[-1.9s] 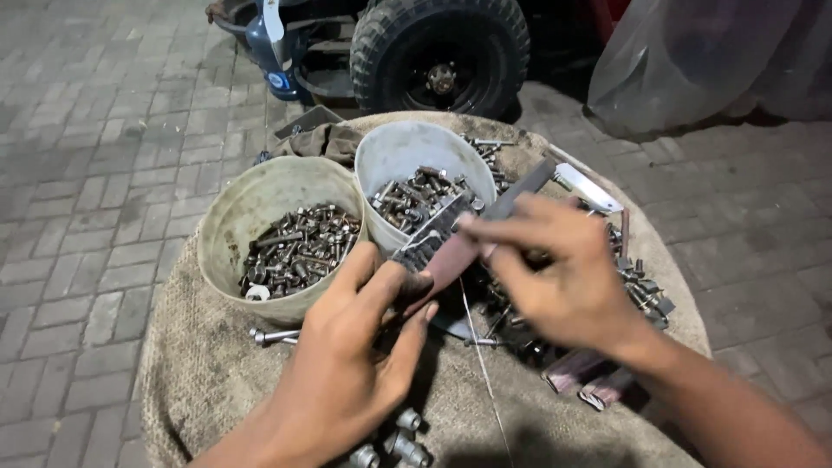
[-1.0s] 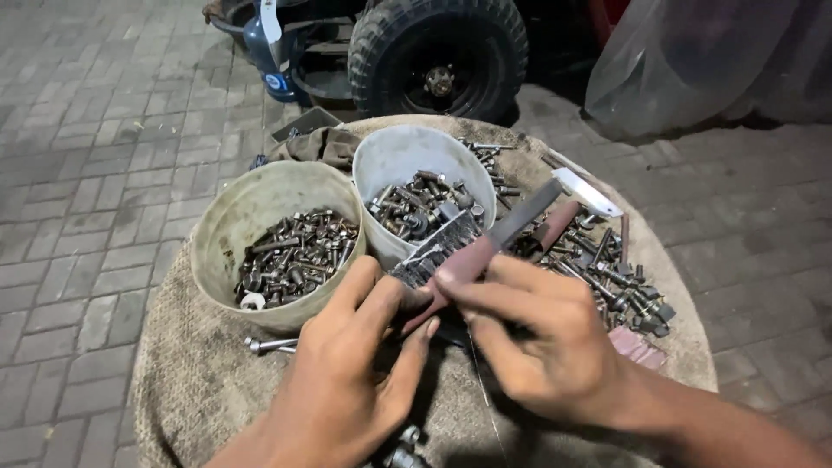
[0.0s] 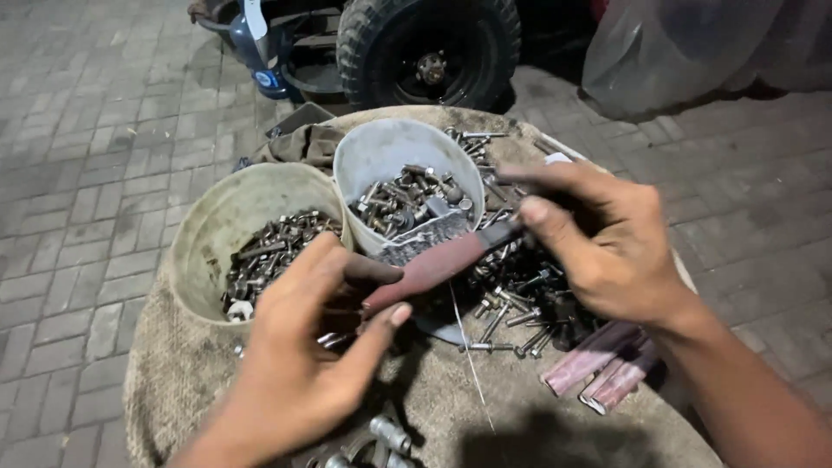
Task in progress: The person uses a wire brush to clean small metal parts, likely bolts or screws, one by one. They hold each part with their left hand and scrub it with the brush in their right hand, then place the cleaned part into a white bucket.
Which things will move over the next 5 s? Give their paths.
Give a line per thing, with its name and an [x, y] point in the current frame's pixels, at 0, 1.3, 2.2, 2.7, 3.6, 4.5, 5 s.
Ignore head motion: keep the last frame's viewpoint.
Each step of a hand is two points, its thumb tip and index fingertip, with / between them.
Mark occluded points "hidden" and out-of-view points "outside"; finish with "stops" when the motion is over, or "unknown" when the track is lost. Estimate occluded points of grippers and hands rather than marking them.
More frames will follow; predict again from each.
wire brush with reddish wrap and dark handle: [450, 257] [464, 376] stops
long thin steel bolt: hidden [440, 263] [429, 323] [410, 287] [415, 285] [421, 288] [420, 290]
left hand: [402, 313]/[396, 285] [426, 319]/[425, 268] [423, 339]/[425, 315] [383, 323]/[407, 277] [393, 311]/[392, 302] [399, 314]/[393, 307] [400, 314]/[388, 313]
right hand: [522, 210]/[505, 173] [466, 280]/[447, 261] [448, 331]/[438, 307] [500, 204]/[494, 193] [533, 266]/[506, 230] [502, 301]/[479, 278] [496, 305]/[480, 279]

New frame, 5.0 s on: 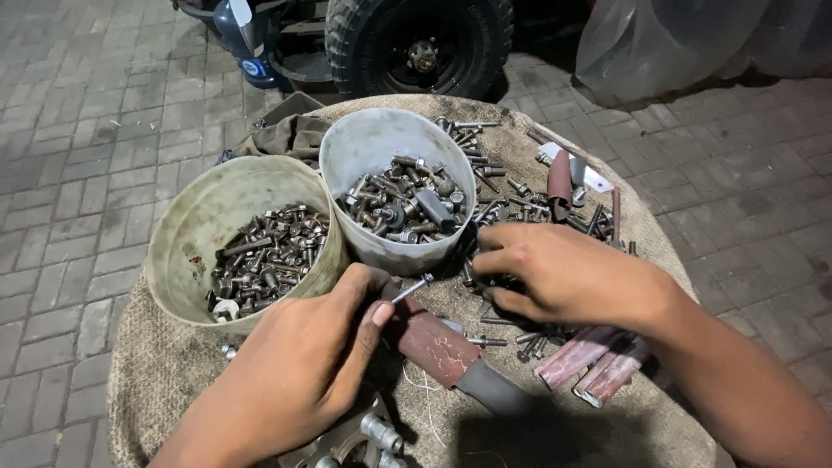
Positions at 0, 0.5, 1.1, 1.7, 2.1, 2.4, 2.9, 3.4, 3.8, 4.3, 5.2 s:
long thin steel bolt: [410, 290] [416, 286] [419, 306] [411, 321] [398, 307] [414, 331] [404, 345] [403, 323] [406, 320] [398, 325] [409, 315]
small gray sandpaper scrap: hidden [434, 305] [410, 321] [432, 298] [423, 316] [421, 321] [417, 331] [421, 310] [423, 306] [409, 309] [395, 336]
left hand: [389, 316]/[376, 314] [400, 310]/[388, 324] [400, 337]/[410, 335] [392, 339]/[421, 308] [375, 337]/[410, 306] [391, 351]/[432, 321] [392, 359]/[438, 311] [389, 349]/[429, 311] [395, 351]/[430, 299] [395, 361]/[429, 297] [393, 364]/[423, 297]
right hand: [487, 302]/[471, 276] [445, 321]/[446, 303] [428, 346]/[424, 316] [425, 315]/[432, 314] [435, 330]/[446, 316] [427, 394]/[425, 365] [435, 374]/[435, 340] [426, 340]/[429, 316] [430, 323]/[433, 307] [437, 358]/[426, 310] [443, 383]/[413, 348]

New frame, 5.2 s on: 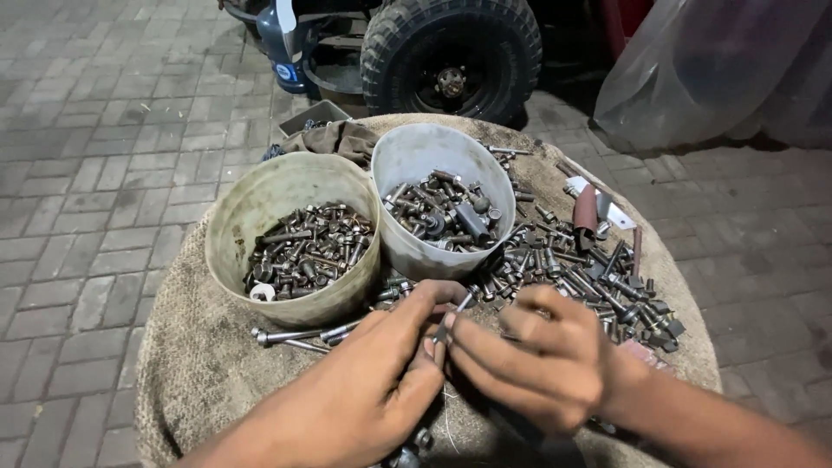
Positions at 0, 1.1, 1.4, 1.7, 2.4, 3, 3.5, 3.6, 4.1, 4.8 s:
wire brush with reddish wrap and dark handle: [491, 413] [491, 413] [491, 413] [491, 413] [491, 413] [466, 370] [495, 404] stops
long thin steel bolt: [455, 315] [453, 319] [455, 316] [459, 314] [464, 310] [459, 298] [453, 291] [454, 298] [468, 306] [474, 316]
small gray sandpaper scrap: [442, 331] [461, 308] [456, 323] [451, 331] [490, 270] [471, 347] [485, 322] [490, 314] [471, 299] [453, 327]
left hand: [437, 359]/[468, 300] [445, 353]/[479, 294] [445, 363]/[475, 302] [445, 359]/[480, 307] [454, 351]/[478, 306] [447, 327]/[447, 331] [442, 319]/[447, 320] [442, 327]/[447, 325] [462, 348]/[427, 359] [458, 362]/[449, 359]
right hand: [489, 379]/[455, 346] [486, 340]/[475, 309] [469, 356]/[466, 330] [464, 357]/[464, 342] [498, 275]/[495, 261] [456, 447]/[453, 439] [502, 395]/[465, 379] [498, 329]/[485, 309] [471, 314]/[486, 295] [457, 343]/[455, 309]

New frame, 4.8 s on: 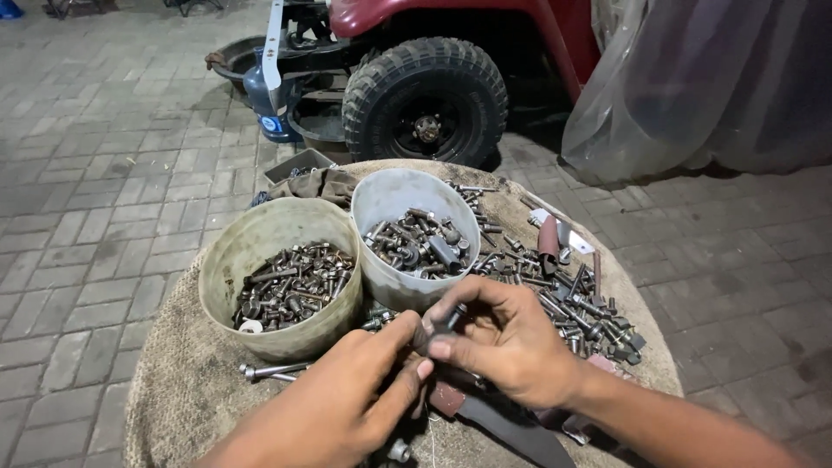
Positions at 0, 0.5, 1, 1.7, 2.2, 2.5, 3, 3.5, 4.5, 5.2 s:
small gray sandpaper scrap: [428, 337] [442, 320] [464, 300] [448, 337] [446, 333] [436, 343] [436, 343] [435, 347] [451, 333] [447, 331]
left hand: [434, 369]/[427, 367] [436, 365]/[422, 366] [432, 349]/[405, 363] [439, 363]/[429, 367] [435, 360]/[420, 367] [435, 357]/[424, 371] [430, 360]/[422, 372] [431, 355]/[426, 372] [435, 371]/[417, 372] [434, 368]/[422, 365]
right hand: [432, 351]/[429, 320] [443, 332]/[430, 307] [471, 310]/[474, 290] [450, 334]/[450, 327] [449, 330]/[443, 325] [451, 354]/[443, 335] [449, 355]/[444, 338] [451, 362]/[447, 344] [460, 341]/[455, 336] [458, 341]/[453, 319]

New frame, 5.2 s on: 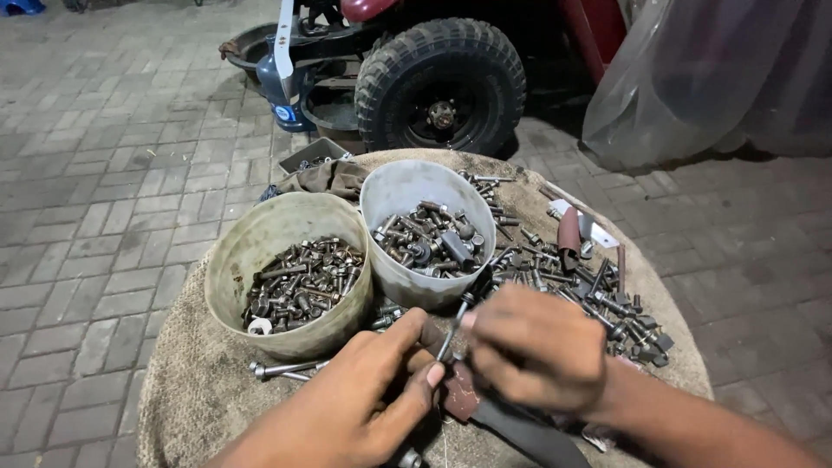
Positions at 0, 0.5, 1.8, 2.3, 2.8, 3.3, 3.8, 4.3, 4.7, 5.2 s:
small gray sandpaper scrap: [460, 337] [453, 351] [447, 360] [446, 363] [443, 363] [449, 364] [456, 353] [464, 335] [449, 366] [448, 368]
left hand: [446, 374]/[433, 370] [445, 378]/[425, 375] [442, 390]/[425, 385] [444, 391]/[433, 372] [447, 391]/[425, 378] [446, 397]/[424, 377] [446, 391]/[426, 378] [441, 390]/[430, 365] [437, 382]/[435, 367] [437, 376]/[437, 353]
right hand: [471, 347]/[466, 324] [464, 367]/[453, 345] [458, 371]/[450, 358] [455, 380]/[451, 360] [453, 378]/[452, 358] [460, 373]/[451, 369] [470, 358]/[471, 375] [477, 355]/[467, 330] [454, 388]/[455, 364] [456, 395]/[455, 363]

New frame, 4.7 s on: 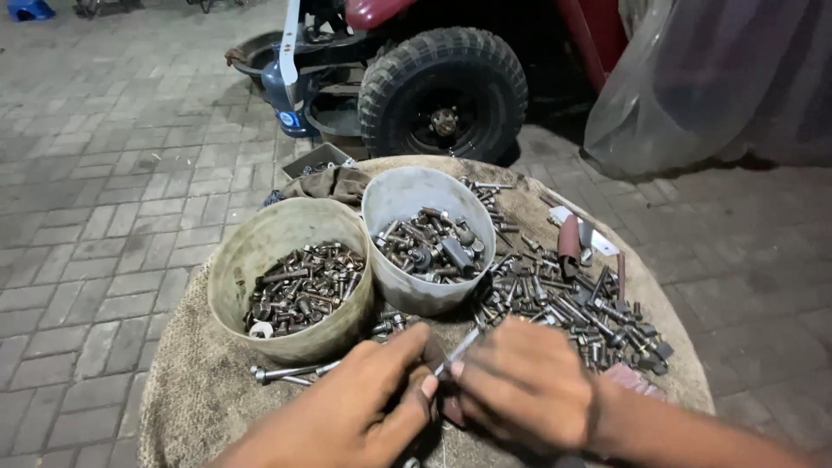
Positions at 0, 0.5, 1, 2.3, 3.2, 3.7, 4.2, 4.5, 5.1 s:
small gray sandpaper scrap: [449, 373] [448, 376] [459, 358] [463, 345] [454, 364] [444, 363] [457, 359] [447, 367] [460, 353]
left hand: [437, 389]/[436, 374] [437, 383]/[438, 360] [433, 385]/[432, 370] [438, 383]/[458, 376] [449, 396]/[447, 385] [439, 385]/[426, 393] [443, 385]/[446, 390] [443, 388]/[434, 387] [443, 389]/[445, 379]
right hand: [453, 395]/[455, 371] [455, 403]/[455, 370] [466, 377]/[463, 351] [470, 362]/[481, 362] [453, 391]/[457, 357] [464, 396]/[447, 367] [465, 388]/[454, 358] [455, 396]/[457, 369] [474, 372]/[464, 347]

